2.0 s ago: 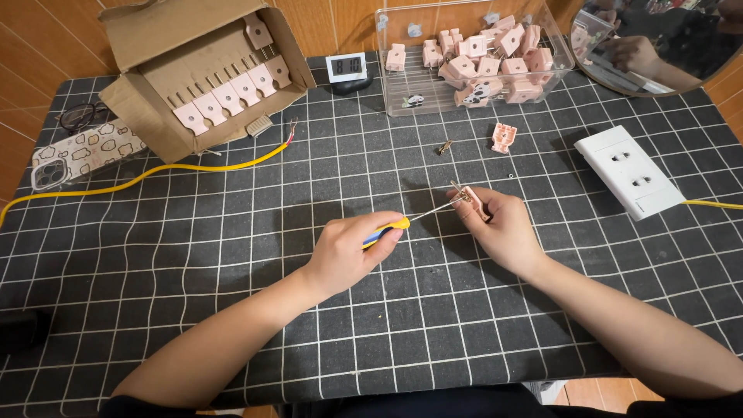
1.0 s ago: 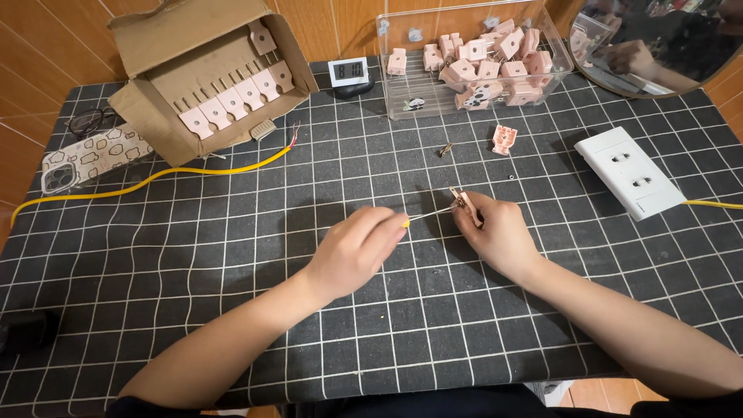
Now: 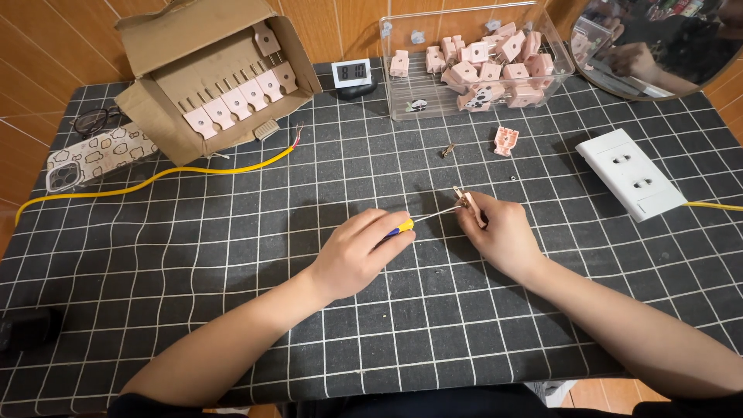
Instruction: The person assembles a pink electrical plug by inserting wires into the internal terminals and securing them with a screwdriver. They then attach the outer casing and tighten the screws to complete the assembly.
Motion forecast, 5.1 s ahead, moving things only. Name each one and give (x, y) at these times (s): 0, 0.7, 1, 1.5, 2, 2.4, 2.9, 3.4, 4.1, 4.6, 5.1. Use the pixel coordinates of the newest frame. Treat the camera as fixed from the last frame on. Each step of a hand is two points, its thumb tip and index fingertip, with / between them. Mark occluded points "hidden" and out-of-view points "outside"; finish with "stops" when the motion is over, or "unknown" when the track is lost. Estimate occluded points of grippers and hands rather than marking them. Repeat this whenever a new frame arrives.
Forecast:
yellow and blue screwdriver: (407, 224) (372, 181) (377, 189) (371, 208) (396, 235) (399, 225) (380, 210) (379, 206) (384, 210) (401, 173) (390, 186)
pink plug body with prongs: (471, 206) (473, 140) (437, 178) (450, 182) (456, 176) (449, 177) (434, 195) (428, 206) (426, 211) (453, 176) (464, 167)
brass plug prong: (446, 151) (448, 151) (437, 178) (417, 222) (418, 227) (425, 221) (419, 198) (413, 200) (410, 204) hidden hidden
left hand: (400, 232)/(412, 234) (369, 187)/(372, 174) (386, 197)/(380, 185) (390, 200)/(394, 205) (404, 225)/(417, 219) (410, 221)/(406, 223) (407, 201)/(412, 196) (401, 197)/(409, 196) (405, 199)/(409, 196) (382, 189)/(401, 179) (388, 189)/(393, 181)
right hand: (462, 210)/(469, 221) (467, 127)/(460, 147) (427, 174)/(425, 190) (444, 172)/(431, 189) (449, 166)/(437, 184) (440, 164)/(437, 191) (429, 179)/(419, 203) (423, 190)/(415, 217) (416, 212)/(418, 228) (447, 167)/(434, 174) (457, 163)/(446, 171)

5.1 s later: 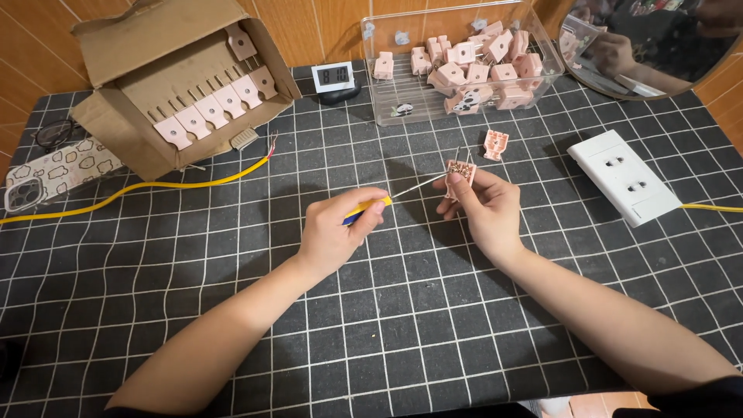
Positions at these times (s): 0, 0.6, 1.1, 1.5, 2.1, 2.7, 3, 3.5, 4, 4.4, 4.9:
yellow and blue screwdriver: (384, 201) (384, 202) (388, 195) (386, 193) (383, 197) (369, 188) (363, 187) (369, 185) stops
pink plug body with prongs: (460, 176) (454, 178) (452, 178) (451, 178) (453, 177) (501, 134) (437, 182) (455, 188) (442, 200) stops
pink plug cover half: (495, 144) (495, 144) (495, 144) (495, 144) (495, 144) (492, 145) (438, 197) (407, 235) (405, 210) stops
left hand: (382, 202)/(387, 194) (382, 197)/(385, 198) (381, 199)/(387, 190) (380, 201)/(387, 198) (382, 199)/(385, 188) (370, 193)/(370, 177) (361, 195)/(364, 178) (412, 236)/(405, 229) (397, 209)/(399, 208) (394, 207)/(393, 210) (414, 230)/(409, 191)
right hand: (453, 172)/(441, 181) (446, 177)/(437, 184) (445, 181)/(443, 196) (445, 183)/(445, 198) (447, 180)/(449, 199) (500, 143)/(510, 150) (438, 205)/(444, 207) (450, 181)/(432, 187) (440, 190)/(420, 203) (439, 195)/(418, 208) (435, 195)/(416, 203)

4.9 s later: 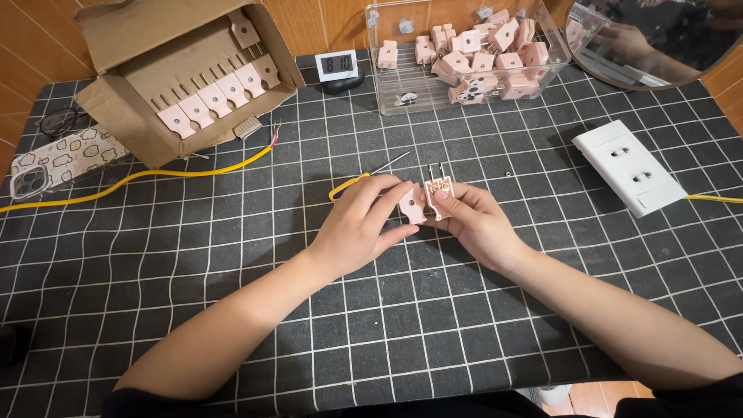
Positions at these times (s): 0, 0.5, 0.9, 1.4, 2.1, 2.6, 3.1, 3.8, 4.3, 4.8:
pink plug body with prongs: (440, 194) (433, 196) (428, 203) (429, 208) (431, 210) (476, 176) (445, 189) (448, 187) (440, 186) (436, 190)
pink plug cover half: (412, 204) (416, 203) (419, 207) (420, 212) (426, 214) (435, 203) (444, 192) (448, 189) (440, 188) (436, 191)
left hand: (415, 224)/(411, 185) (414, 222)/(418, 182) (416, 222)/(424, 190) (415, 226)/(426, 193) (421, 232)/(432, 200) (408, 212)/(412, 183) (390, 203)/(405, 197) (415, 230)/(419, 223) (413, 232)/(410, 225) (413, 232)/(409, 227)
right hand: (437, 189)/(418, 197) (426, 194)/(412, 197) (439, 190)/(418, 206) (426, 207)/(409, 210) (414, 216)/(411, 208) (471, 183)/(495, 182) (433, 189)/(438, 189) (439, 187)/(438, 182) (434, 195)/(432, 187) (428, 199)/(430, 190)

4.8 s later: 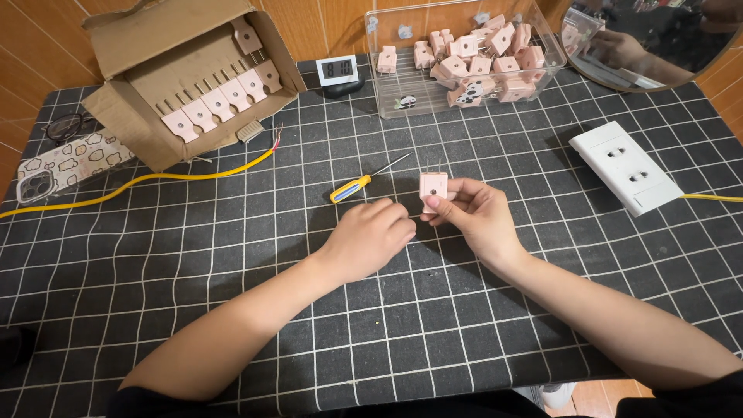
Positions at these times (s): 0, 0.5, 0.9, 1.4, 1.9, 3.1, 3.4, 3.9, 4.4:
yellow and blue screwdriver: (365, 180) (365, 180) (365, 180) (368, 183) (411, 206) (391, 186) (384, 176) (377, 190) (378, 182)
pink plug body with prongs: (433, 190) (413, 212) (419, 207) (471, 155) (462, 160) (447, 171) (446, 170) (442, 172) (436, 173)
pink plug cover half: (433, 192) (414, 214) (419, 209) (469, 156) (462, 161) (443, 173) (442, 172) (437, 173) (432, 175)
left hand: (412, 232)/(407, 228) (406, 204)/(413, 203) (411, 210)/(415, 201) (356, 192)/(371, 171) (407, 219)/(418, 201) (390, 213)/(399, 206) (381, 204)/(391, 192) (378, 205)/(381, 191) (385, 209)/(390, 201)
right hand: (426, 199)/(427, 191) (411, 225)/(411, 202) (413, 220)/(410, 209) (463, 162)/(464, 158) (452, 168)/(456, 163) (438, 183)/(452, 175) (440, 183)/(452, 175) (434, 186)/(446, 181) (428, 186)/(442, 182)

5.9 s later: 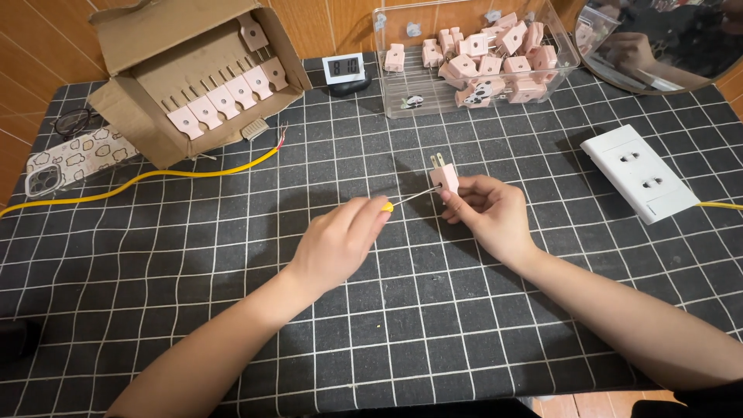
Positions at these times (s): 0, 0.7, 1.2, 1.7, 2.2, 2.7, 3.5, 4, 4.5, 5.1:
yellow and blue screwdriver: (387, 208) (386, 204) (389, 212) (396, 218) (402, 228) (397, 225) (405, 229) (411, 235) (398, 231) (387, 214)
pink plug body with prongs: (445, 180) (457, 175) (451, 175) (469, 162) (465, 170) (466, 174) (481, 164) (475, 173) (456, 188) (478, 161)
pink plug cover half: (440, 182) (451, 177) (446, 177) (469, 165) (464, 173) (461, 178) (480, 167) (471, 177) (451, 190) (476, 163)
left hand: (385, 217)/(387, 203) (372, 209)/(378, 183) (390, 220)/(399, 200) (398, 232)/(406, 214) (402, 240)/(414, 234) (399, 237)/(402, 222) (407, 233)/(426, 250) (411, 239)/(429, 260) (395, 242)/(393, 225) (388, 221)/(387, 208)
right hand: (441, 195)/(446, 186) (454, 190)/(460, 176) (450, 186)/(451, 176) (469, 177)/(461, 155) (462, 189)/(459, 163) (462, 195)/(471, 170) (471, 178)/(472, 167) (461, 192)/(471, 176) (452, 206)/(462, 195) (466, 177)/(477, 162)

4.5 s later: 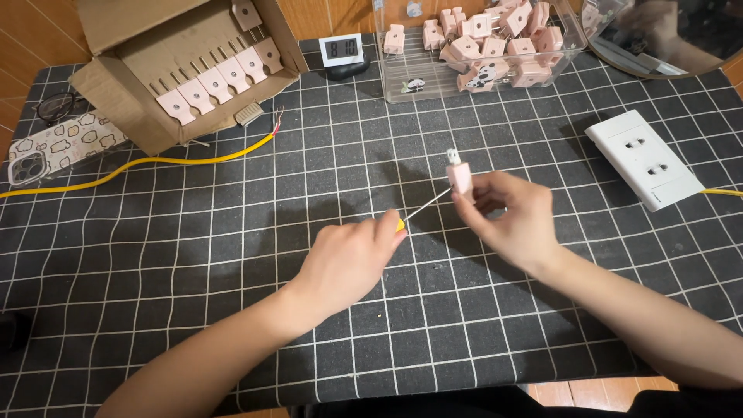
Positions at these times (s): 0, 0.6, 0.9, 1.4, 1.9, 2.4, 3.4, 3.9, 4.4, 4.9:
yellow and blue screwdriver: (399, 224) (387, 206) (389, 204) (402, 206) stops
pink plug body with prongs: (459, 179) (482, 150) (446, 180) (387, 187) (388, 193) (390, 200) (393, 202) (392, 200) (395, 192) (400, 203)
pink plug cover half: (454, 181) (480, 153) (445, 182) (387, 189) (388, 196) (390, 202) (392, 204) (391, 203) (395, 194) (400, 206)
left hand: (395, 235)/(394, 218) (387, 213)/(386, 200) (401, 216)/(402, 189) (384, 202)/(380, 186) (384, 206)/(382, 193) (385, 211)/(382, 197) (387, 212)/(385, 200) (386, 209)/(385, 197) (388, 204)/(390, 191) (392, 215)/(394, 205)
right hand: (455, 197)/(465, 186) (469, 167)/(480, 151) (436, 198)/(442, 174) (416, 293)/(409, 288) (417, 321)/(407, 316) (452, 307)/(445, 303) (470, 365)/(449, 360) outside/(457, 416) (445, 7)/(437, 4) (402, 48)/(393, 53)

